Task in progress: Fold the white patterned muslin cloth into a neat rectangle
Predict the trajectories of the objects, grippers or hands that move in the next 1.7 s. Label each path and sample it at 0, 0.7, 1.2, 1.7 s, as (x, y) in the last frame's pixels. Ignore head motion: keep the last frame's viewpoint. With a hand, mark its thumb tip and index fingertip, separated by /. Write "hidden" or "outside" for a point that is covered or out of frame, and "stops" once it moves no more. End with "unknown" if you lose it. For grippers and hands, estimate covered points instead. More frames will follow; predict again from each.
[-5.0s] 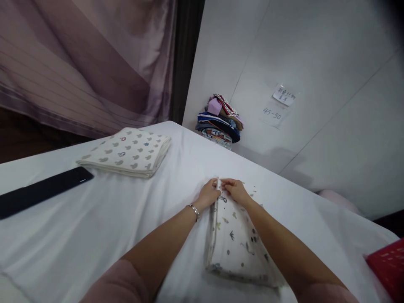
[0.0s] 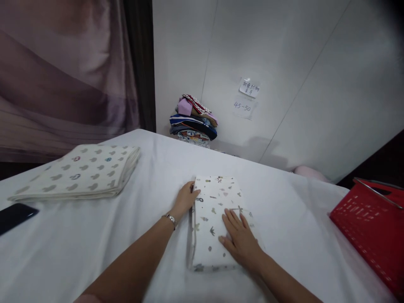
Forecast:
white muslin cloth with small mixed prints: (221, 221) (228, 223) (230, 226) (230, 226)
left hand: (199, 191)/(198, 183) (200, 190)/(195, 183) (201, 208)/(194, 210) (198, 207)/(194, 212)
right hand: (222, 241)/(222, 217) (220, 256)/(217, 231) (224, 260)/(217, 240) (233, 251)/(226, 235)

